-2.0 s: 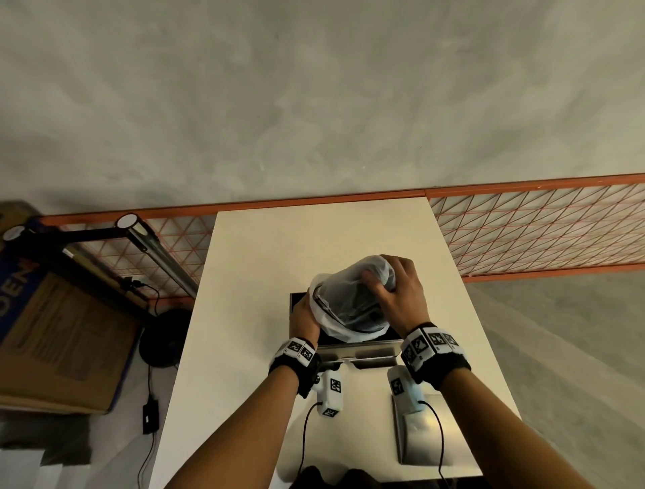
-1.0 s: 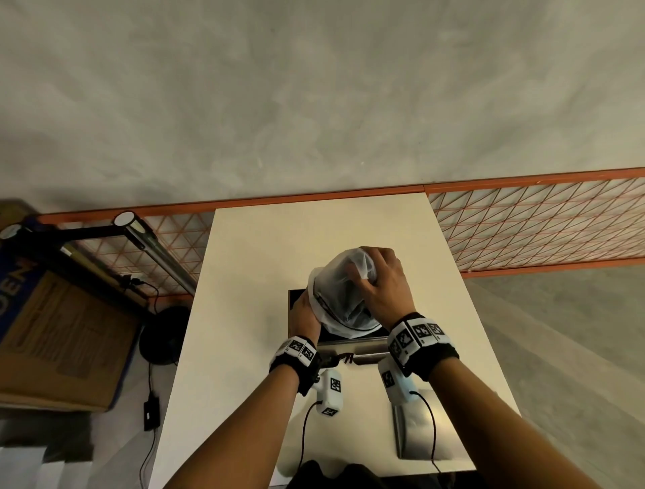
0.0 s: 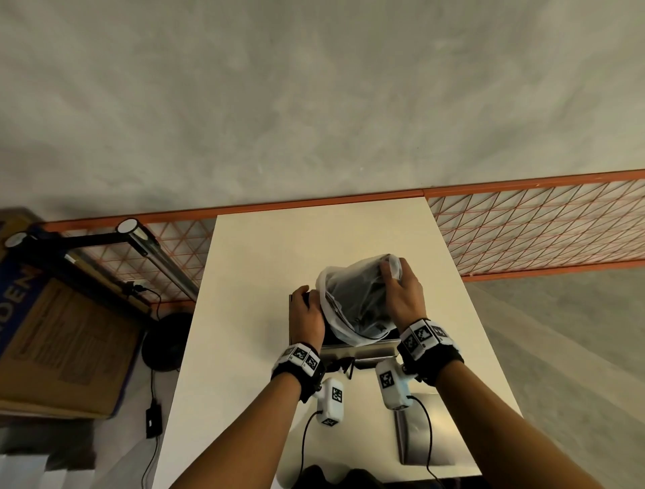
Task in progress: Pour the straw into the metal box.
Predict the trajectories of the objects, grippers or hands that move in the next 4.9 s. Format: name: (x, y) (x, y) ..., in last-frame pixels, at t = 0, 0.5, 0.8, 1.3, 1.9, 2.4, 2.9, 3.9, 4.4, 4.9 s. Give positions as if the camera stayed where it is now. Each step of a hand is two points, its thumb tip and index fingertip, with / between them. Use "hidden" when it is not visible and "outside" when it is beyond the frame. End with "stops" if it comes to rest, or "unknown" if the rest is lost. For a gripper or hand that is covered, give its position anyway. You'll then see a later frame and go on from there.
large bundle of black straws: (356, 305) (359, 310) (353, 315) (354, 315) (356, 316) (352, 316) (354, 318) (352, 321) (347, 320) (347, 324)
left hand: (312, 291)/(315, 289) (315, 299)/(311, 290) (321, 301)/(325, 296) (335, 308)/(336, 302) (347, 341)/(339, 306) (351, 333)/(339, 305) (344, 329)/(338, 311) (338, 328)/(334, 292) (352, 338)/(330, 289) (343, 327)/(335, 298)
right hand: (386, 261)/(382, 269) (394, 271)/(389, 269) (377, 280)/(373, 281) (374, 283)/(377, 282) (373, 291)/(379, 281) (363, 310)/(373, 286) (357, 321)/(369, 290) (385, 291)/(387, 283) (374, 283)/(375, 284) (363, 325)/(360, 289)

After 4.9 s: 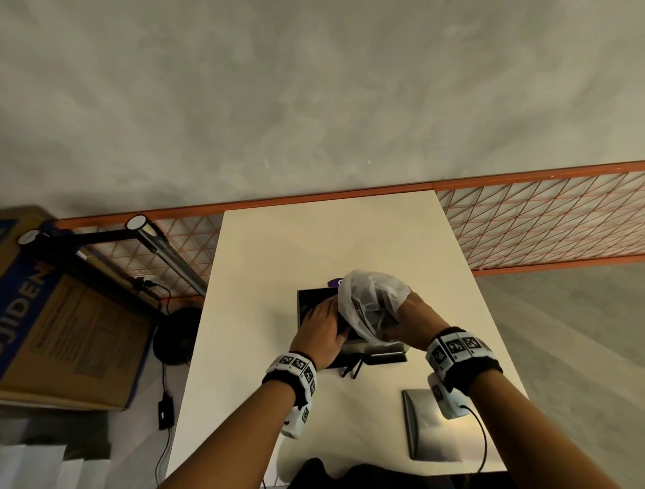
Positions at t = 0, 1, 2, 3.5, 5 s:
translucent white plastic bag: (371, 302) (369, 304) (383, 288) (360, 290) (373, 284)
left hand: (352, 323)/(344, 294) (357, 337)/(343, 292) (345, 327)/(348, 287) (364, 340)/(335, 285) (343, 324)/(349, 300)
right hand: (372, 321)/(369, 285) (381, 321)/(379, 286) (406, 296)/(404, 287) (365, 291)/(379, 299) (363, 291)/(374, 299)

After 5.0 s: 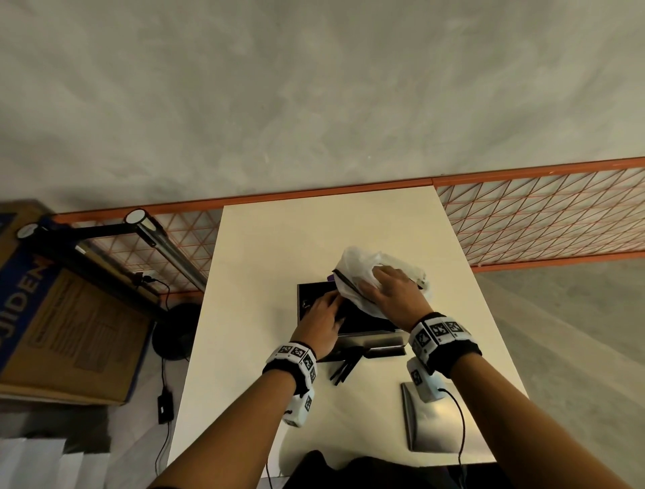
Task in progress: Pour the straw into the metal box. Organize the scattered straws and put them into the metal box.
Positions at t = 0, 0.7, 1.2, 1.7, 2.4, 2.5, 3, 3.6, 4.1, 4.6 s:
translucent white plastic bag: (373, 277) (373, 279) (371, 234) (376, 280) (356, 268) (350, 261) (344, 288) (255, 360) (248, 408) (257, 413)
large bundle of black straws: (360, 317) (354, 318) (369, 305) (354, 319) (363, 318) (364, 317) (362, 312) (359, 305) stops
left hand: (342, 317)/(348, 294) (362, 325)/(341, 288) (364, 330)/(341, 285) (365, 332)/(341, 286) (366, 332)/(343, 290) (366, 332)/(343, 291) (343, 322)/(335, 296) (234, 350)/(232, 331) (225, 401)/(230, 362) (207, 431)/(237, 412)
right hand: (363, 284)/(374, 292) (360, 283)/(360, 280) (390, 229)/(388, 240) (366, 280)/(368, 289) (362, 259)/(371, 274) (365, 251)/(370, 266) (372, 249)/(356, 260) (279, 339)/(284, 351) (255, 400)/(259, 397) (293, 406)/(290, 397)

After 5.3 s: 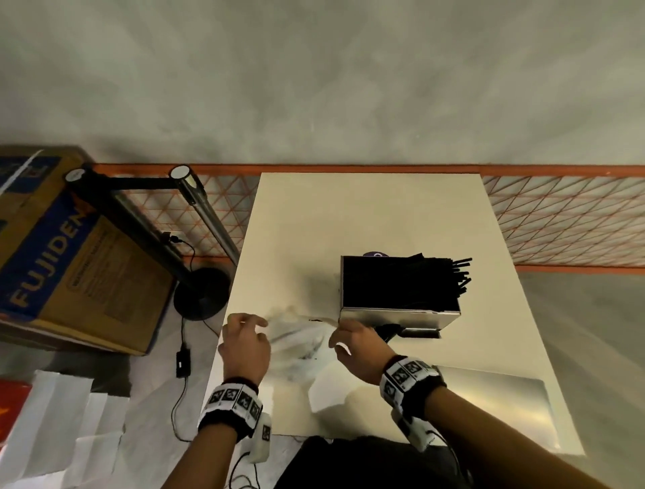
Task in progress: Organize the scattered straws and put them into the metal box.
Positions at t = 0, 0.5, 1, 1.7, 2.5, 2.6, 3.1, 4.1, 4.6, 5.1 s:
large bundle of black straws: (403, 282) (418, 283) (419, 283) (419, 256) (419, 253) (419, 254) (419, 255) (420, 256) (421, 268) (422, 280)
open metal box: (399, 311) (399, 311) (399, 311) (405, 288) (403, 287) (403, 287) (403, 289) (400, 291) (402, 300) (403, 309)
small bunch of black straws: (387, 332) (376, 344) (377, 346) (381, 333) (382, 331) (381, 333) (379, 338) (397, 348) (408, 364) (407, 374)
left hand: (255, 344)/(267, 330) (404, 316)/(395, 259) (406, 319)/(398, 261) (405, 290)/(391, 241) (405, 283)/(392, 237) (405, 284)/(392, 237) (406, 286)/(392, 239) (405, 286)/(393, 239) (406, 302)/(394, 248) (406, 316)/(396, 257)
right hand: (338, 347)/(330, 347) (379, 352)/(377, 361) (387, 335)/(386, 344) (386, 311)/(385, 323) (385, 323)/(380, 324) (385, 323)/(380, 325) (374, 333)/(371, 337) (383, 370)/(385, 381) (422, 402)/(428, 409) (438, 401)/(441, 397)

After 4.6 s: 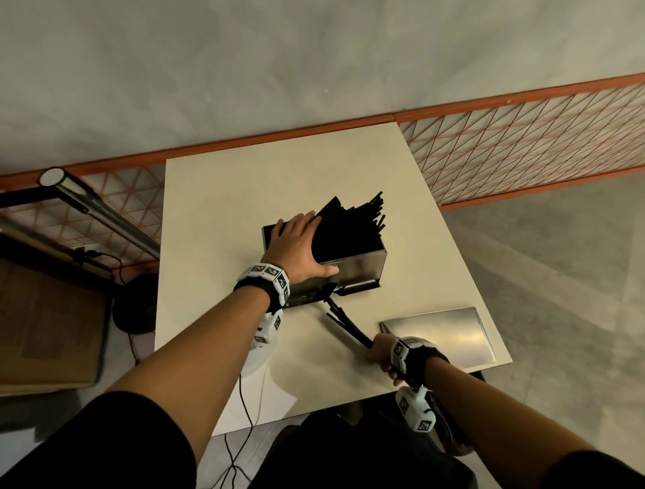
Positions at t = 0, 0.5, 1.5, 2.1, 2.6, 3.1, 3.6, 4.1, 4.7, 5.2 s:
large bundle of black straws: (347, 231) (350, 243) (324, 247) (343, 249) (351, 242) (348, 221) (347, 223) (351, 229) (339, 245) (346, 245)
single black straw: hidden (323, 306) (323, 306) (323, 306) (323, 306) (325, 300) (315, 311) (343, 350) (400, 202) hidden
left hand: (337, 268)/(317, 216) (340, 282)/(320, 225) (334, 266)/(309, 231) (343, 281)/(317, 231) (344, 280)/(323, 220) (339, 258)/(318, 207) (339, 257)/(318, 208) (340, 265)/(319, 212) (344, 280)/(322, 226) (331, 265)/(308, 227)
right hand: (370, 359)/(376, 363) (383, 354)/(387, 348) (332, 236)/(335, 236) (359, 210)/(363, 202) (377, 209)/(378, 201) (347, 288)/(345, 300) (323, 302)/(320, 308) (348, 372)/(350, 378) (361, 233)/(354, 240) (374, 185)/(372, 191)

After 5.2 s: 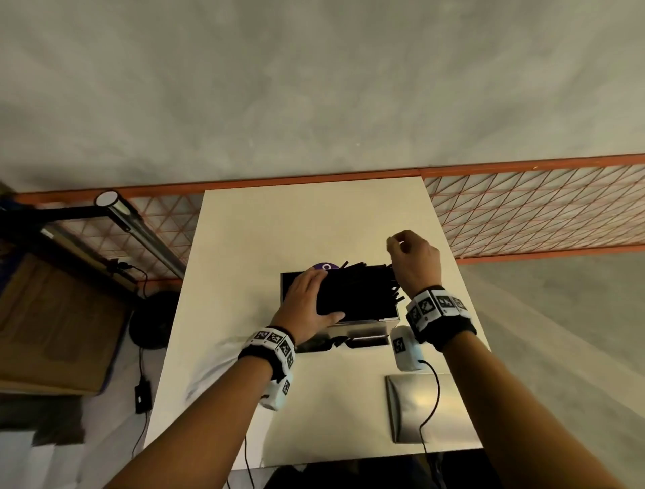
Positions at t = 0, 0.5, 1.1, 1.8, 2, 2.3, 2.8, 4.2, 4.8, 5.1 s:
left hand: (342, 311)/(324, 271) (342, 321)/(332, 272) (339, 312)/(352, 270) (349, 319)/(332, 269) stops
right hand: (391, 240)/(389, 245) (380, 268)/(381, 264) (399, 262)/(388, 261) (386, 281)/(395, 290) (373, 292)/(382, 292) (364, 313)/(375, 297) (364, 321)/(367, 306) (360, 321)/(356, 305) (359, 314)/(354, 289) (365, 316)/(359, 296)

